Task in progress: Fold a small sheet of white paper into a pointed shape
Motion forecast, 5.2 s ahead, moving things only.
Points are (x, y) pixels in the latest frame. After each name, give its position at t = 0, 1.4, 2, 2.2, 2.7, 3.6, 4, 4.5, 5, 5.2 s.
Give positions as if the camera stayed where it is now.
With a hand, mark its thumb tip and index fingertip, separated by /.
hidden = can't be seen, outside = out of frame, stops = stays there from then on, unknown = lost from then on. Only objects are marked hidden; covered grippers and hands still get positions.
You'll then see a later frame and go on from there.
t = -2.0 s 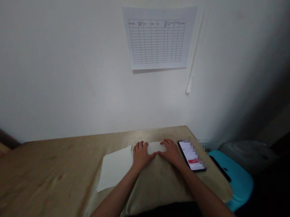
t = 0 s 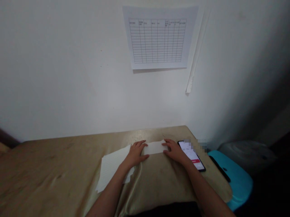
left hand: (147, 157)/(147, 147) (152, 157)/(151, 148) (154, 158)/(153, 149) (154, 158)/(153, 149) (153, 158)/(153, 149) (155, 157)/(152, 149) (155, 157)/(156, 149) (155, 158)/(156, 148) (156, 157)/(154, 148) (156, 157)/(154, 147)
right hand: (166, 151)/(162, 144) (159, 156)/(159, 153) (162, 148)/(163, 149) (162, 146)/(162, 148) (161, 145)/(161, 147) (161, 145)/(161, 146) (161, 145)/(161, 146) (159, 151)/(160, 147) (160, 151)/(160, 144) (159, 152)/(160, 144)

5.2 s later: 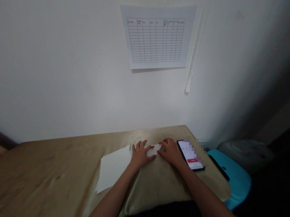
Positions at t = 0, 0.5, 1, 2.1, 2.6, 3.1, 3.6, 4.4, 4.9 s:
right hand: (159, 151)/(159, 144) (158, 151)/(161, 142) (163, 145)/(162, 138) (165, 142)/(163, 141) (162, 148)/(161, 141) (157, 155)/(160, 142) (157, 155)/(160, 142) (161, 150)/(161, 143) (164, 144)/(162, 142)

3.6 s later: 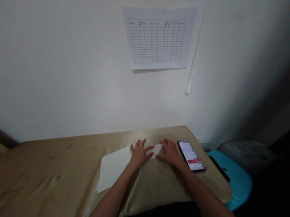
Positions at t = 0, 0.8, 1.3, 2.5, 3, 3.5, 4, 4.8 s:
right hand: (158, 156)/(161, 142) (161, 150)/(161, 143) (165, 144)/(162, 142) (161, 150)/(162, 141) (157, 157)/(161, 142) (158, 153)/(161, 143) (165, 143)/(164, 139) (163, 148)/(160, 142)

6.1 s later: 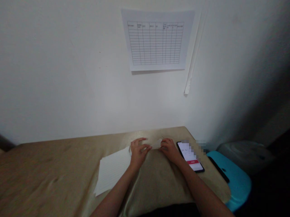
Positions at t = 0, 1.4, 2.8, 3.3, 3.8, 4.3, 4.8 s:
small folded white paper: (153, 143) (152, 148) (153, 151) stops
left hand: (150, 147)/(150, 147) (148, 152)/(148, 145) (154, 158)/(153, 149) (154, 157)/(152, 149) stops
right hand: (161, 149)/(160, 149) (159, 156)/(156, 151) (161, 146)/(160, 147) stops

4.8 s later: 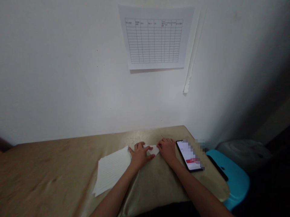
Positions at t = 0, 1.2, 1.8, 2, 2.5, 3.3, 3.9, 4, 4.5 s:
right hand: (159, 145)/(158, 145) (157, 151)/(158, 145) (160, 148)/(160, 142) (163, 146)/(160, 141) (166, 144)/(160, 141) (162, 147)/(160, 144) (158, 153)/(160, 144) (157, 155)/(160, 144) (156, 157)/(160, 145)

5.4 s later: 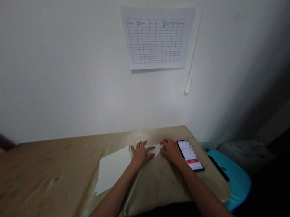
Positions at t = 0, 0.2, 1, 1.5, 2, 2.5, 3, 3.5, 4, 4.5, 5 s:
small folded white paper: (154, 150) (153, 150) (154, 150) (153, 150) (153, 150) (154, 150) (154, 150) (153, 150) (153, 149) (153, 149) (153, 143)
left hand: (154, 155)/(154, 147) (154, 155)/(154, 148) (154, 156)/(154, 148) (154, 156)/(154, 147) (154, 155)/(154, 147) (154, 155)/(154, 147) (154, 156)/(154, 147) (154, 156)/(154, 147) (153, 155)/(153, 145) (153, 155)/(152, 144) (150, 149)/(147, 140)
right hand: (162, 149)/(161, 144) (164, 147)/(161, 144) (166, 145)/(162, 143) (163, 148)/(162, 144) (158, 155)/(162, 143) (158, 154)/(161, 145) (162, 150)/(162, 145) (164, 146)/(162, 144) (166, 142)/(164, 142) (161, 145)/(158, 141) (162, 143)/(161, 143)

